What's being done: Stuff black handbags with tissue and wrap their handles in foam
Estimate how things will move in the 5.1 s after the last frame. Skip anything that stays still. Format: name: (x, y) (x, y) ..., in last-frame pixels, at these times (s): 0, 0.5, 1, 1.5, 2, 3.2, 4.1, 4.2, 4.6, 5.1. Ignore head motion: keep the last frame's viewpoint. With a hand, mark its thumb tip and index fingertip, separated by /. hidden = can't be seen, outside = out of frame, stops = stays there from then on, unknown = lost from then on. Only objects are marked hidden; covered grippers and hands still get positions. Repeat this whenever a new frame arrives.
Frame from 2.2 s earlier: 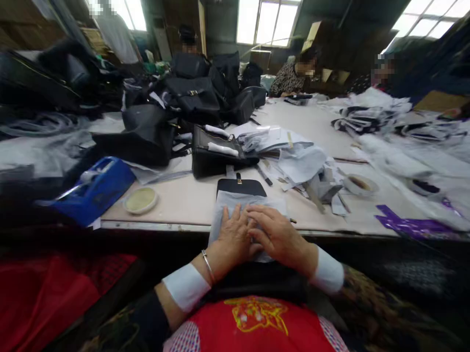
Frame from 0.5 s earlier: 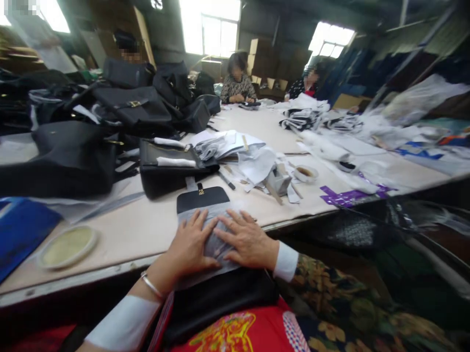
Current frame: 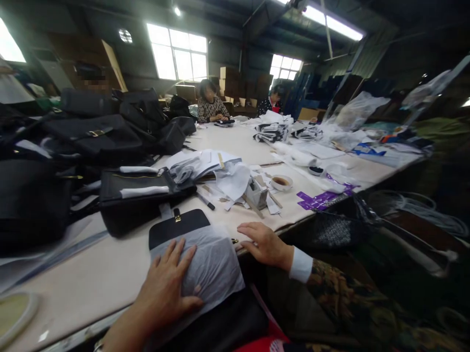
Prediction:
black handbag with gold clasp: (200, 288) (195, 311) (194, 305) (191, 303) (189, 315) (201, 331) (212, 329) (213, 327) (208, 331) (206, 335)
white tissue sheet: (198, 269) (197, 278) (198, 277) (194, 279) (198, 312) (194, 325) (177, 317) (175, 313) (169, 321) (168, 324)
left hand: (193, 296)/(194, 249) (198, 310)/(195, 250) (194, 306)/(188, 259) (193, 305)/(187, 260) (192, 310)/(185, 272) (174, 348)/(184, 315) (167, 348)/(183, 315) (164, 343)/(181, 311) outside/(177, 309) outside/(178, 312)
right hand: (241, 244)/(235, 233) (213, 257)/(204, 249) (193, 247)/(193, 239) (169, 218)/(179, 210) (183, 289)/(190, 289) (202, 311)/(198, 312) (204, 279)/(199, 279) (202, 275)/(198, 274) (196, 284)/(195, 281) (199, 294)/(191, 292)

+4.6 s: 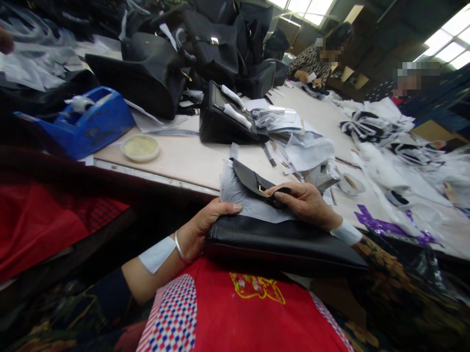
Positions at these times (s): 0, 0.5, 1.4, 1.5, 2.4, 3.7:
black handbag with gold clasp: (272, 225) (272, 226) (250, 225) (246, 225) (243, 226) (246, 219)
white tissue sheet: (248, 202) (248, 204) (235, 205) (232, 207) (238, 208) (247, 193)
left hand: (242, 211)/(251, 201) (243, 212)/(252, 203) (227, 205)/(235, 201) (223, 205)/(228, 205) (231, 190)/(240, 189) (252, 199)/(253, 198)
right hand: (274, 195)/(267, 195) (275, 202)/(266, 198) (256, 199)/(248, 201) (250, 201)/(244, 202) (252, 206)/(253, 181) (260, 201)/(264, 182)

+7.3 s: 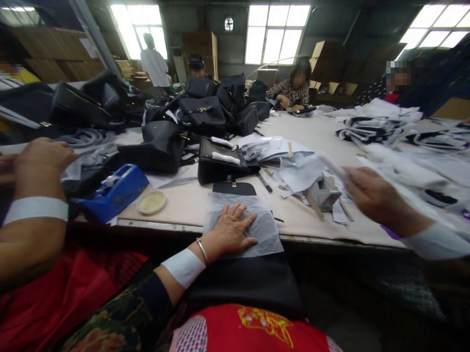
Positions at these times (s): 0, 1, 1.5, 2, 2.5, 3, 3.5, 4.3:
black handbag with gold clasp: (242, 256) (236, 257) (238, 255) (240, 254) (238, 259) (241, 263) (246, 265) (259, 262)
white tissue sheet: (245, 226) (243, 233) (242, 233) (244, 231) (246, 237) (232, 250) (232, 246) (236, 238)
white foam strip: (333, 168) (226, 203) (239, 207) (237, 207) (211, 213) (206, 217) (208, 222) (210, 211)
left hand: (256, 242)/(256, 215) (245, 228)/(241, 210) (245, 227)/(243, 210) (245, 229)/(242, 211) (245, 234)/(244, 211) (209, 239)/(208, 233) (224, 251)/(233, 236) (229, 242)/(236, 233)
right hand: (344, 177)/(332, 174) (241, 212)/(237, 210) (262, 186)/(260, 186) (231, 183)/(240, 178) (241, 214)/(238, 214) (239, 241)/(233, 233) (244, 230)/(240, 230) (252, 231)/(250, 232)

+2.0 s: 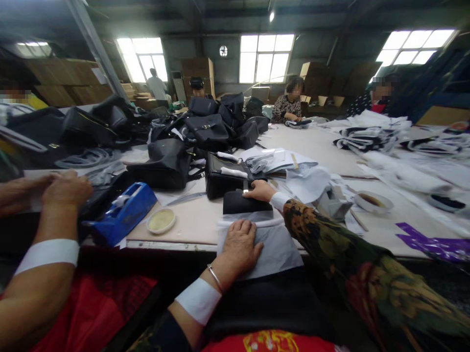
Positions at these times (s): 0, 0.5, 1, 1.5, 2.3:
black handbag with gold clasp: (258, 274) (260, 280) (263, 284) (270, 286) (286, 282)
white tissue sheet: (261, 247) (264, 254) (251, 270) (252, 265) (257, 256)
white foam strip: (251, 222) (225, 229) (221, 235) (224, 240) (227, 228)
left hand: (262, 245)/(256, 226) (262, 251)/(259, 226) (227, 259)/(224, 252) (245, 272)/(251, 254) (252, 262)/(255, 250)
right hand: (242, 197)/(250, 192) (259, 230)/(256, 230) (259, 260)/(251, 250) (263, 247)/(259, 247) (275, 248)/(271, 249)

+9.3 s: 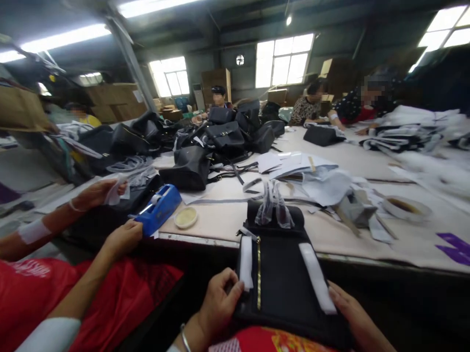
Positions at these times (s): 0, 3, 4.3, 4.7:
black handbag with gold zipper and wrapped handles: (285, 274) (280, 240) stops
left hand: (241, 284)/(235, 295) outside outside outside

